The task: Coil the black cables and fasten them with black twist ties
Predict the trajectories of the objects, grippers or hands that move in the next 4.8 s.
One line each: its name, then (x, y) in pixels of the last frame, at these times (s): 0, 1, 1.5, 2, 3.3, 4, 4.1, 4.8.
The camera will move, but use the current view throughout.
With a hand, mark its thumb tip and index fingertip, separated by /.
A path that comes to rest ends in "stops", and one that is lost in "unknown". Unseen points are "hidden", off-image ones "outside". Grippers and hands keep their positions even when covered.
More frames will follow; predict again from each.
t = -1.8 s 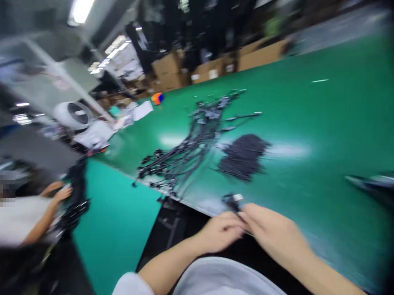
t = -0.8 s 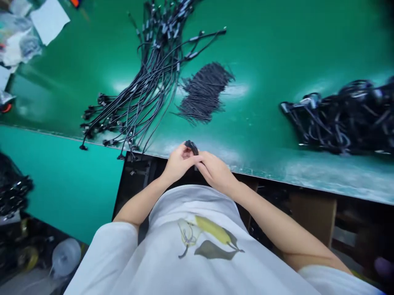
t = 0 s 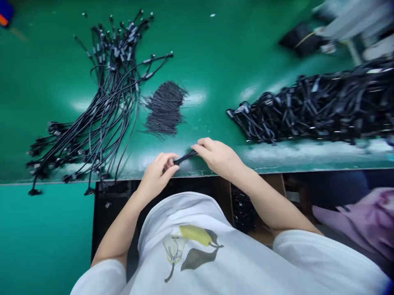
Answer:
black cable with plugs: (184, 157) (146, 164) (129, 128) (127, 111) (158, 178) (163, 178) (162, 175) (172, 178)
left hand: (177, 165)/(179, 158) (141, 210)/(151, 190) (64, 211)/(76, 211) outside/(23, 237) (161, 189)/(168, 185) (151, 175)/(158, 184) (152, 177)/(158, 185) (177, 190)/(179, 184)
right hand: (203, 151)/(193, 148) (138, 121)/(136, 125) (185, 67)/(184, 74) unknown

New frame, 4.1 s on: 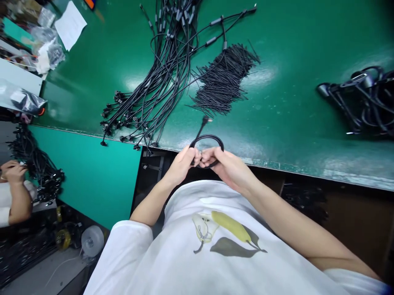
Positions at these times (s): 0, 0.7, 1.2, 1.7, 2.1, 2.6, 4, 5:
black cable with plugs: (206, 149) (216, 155) (218, 160) (221, 159) (219, 159) (226, 161) (218, 138) (218, 160)
black twist tie: hidden hidden hidden hidden hidden hidden (241, 141) (215, 159)
left hand: (197, 148)/(198, 159) (218, 170)/(220, 165) (212, 156)/(223, 174) (225, 158)/(222, 172) (220, 155)/(229, 168) (231, 162)/(231, 165) (219, 144)/(225, 139) (226, 158)/(215, 162)
right hand: (217, 143)/(210, 152) (225, 132)/(214, 141) (230, 115)/(214, 136) (235, 108)/(219, 133) (235, 106)/(218, 132) (228, 117)/(224, 132) (244, 137)/(246, 142) (223, 163)/(218, 162)

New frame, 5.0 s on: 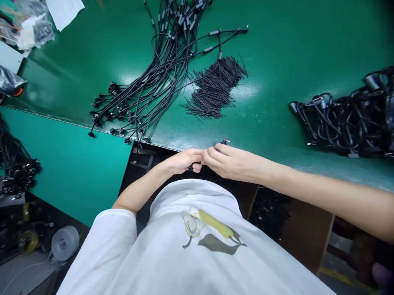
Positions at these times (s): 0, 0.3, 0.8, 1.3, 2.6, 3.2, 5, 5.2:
black cable with plugs: (206, 157) (203, 157) (214, 144) (217, 142) (207, 140) (209, 146) hidden hidden
black twist tie: (204, 157) (204, 156) hidden hidden (203, 141) (207, 146) hidden hidden
left hand: (214, 156)/(204, 160) (210, 157)/(206, 159) (209, 153)/(213, 153) (212, 155)/(214, 154) (203, 139)/(196, 150) (207, 143)/(203, 154) unknown
right hand: (210, 161)/(206, 159) (210, 160)/(211, 160) (208, 157)/(213, 160) (204, 158)/(208, 155) (207, 153)/(205, 145) (212, 159)/(209, 152) unknown

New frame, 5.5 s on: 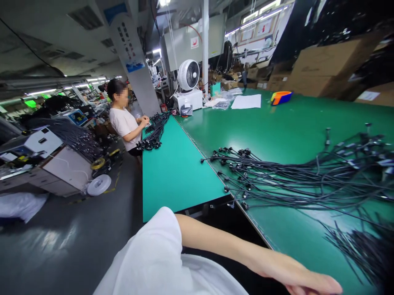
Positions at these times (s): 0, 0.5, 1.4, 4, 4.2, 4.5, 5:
left hand: (340, 292)/outside (354, 287)/outside outside unknown

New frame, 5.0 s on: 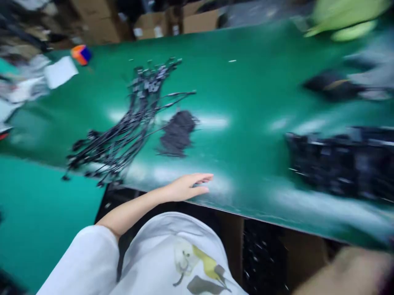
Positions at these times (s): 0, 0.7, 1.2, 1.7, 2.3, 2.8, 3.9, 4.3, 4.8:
black cable with plugs: hidden (136, 144) (97, 102) (134, 171) (170, 183) (161, 188) (177, 203) (173, 210) (172, 214)
left hand: (207, 190)/(215, 176) (120, 159)/(122, 151) (94, 154)/(102, 157) (91, 168)/(102, 167) (151, 176)/(159, 184) (157, 183)/(167, 171) (184, 216)/(176, 212) (176, 212)/(187, 215) (161, 233)/(183, 224)

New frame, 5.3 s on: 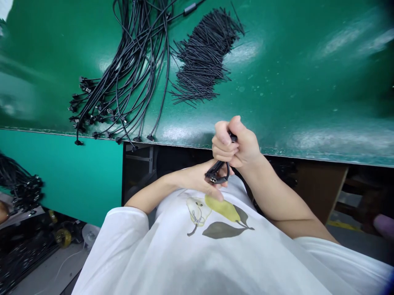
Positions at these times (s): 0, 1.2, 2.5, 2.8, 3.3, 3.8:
black cable with plugs: (221, 164) (231, 167) (227, 152) (226, 153) (226, 142) (190, 137)
left hand: (227, 199)/(229, 174) (230, 160)/(242, 181) (228, 152)/(227, 163) (228, 156)/(225, 160) (220, 153)/(219, 162) (191, 139)/(197, 144)
right hand: (239, 103)/(225, 138) (245, 115)/(235, 142) (234, 112)/(225, 128) (230, 110)/(224, 123) (230, 109)/(226, 126) (217, 97)/(220, 98)

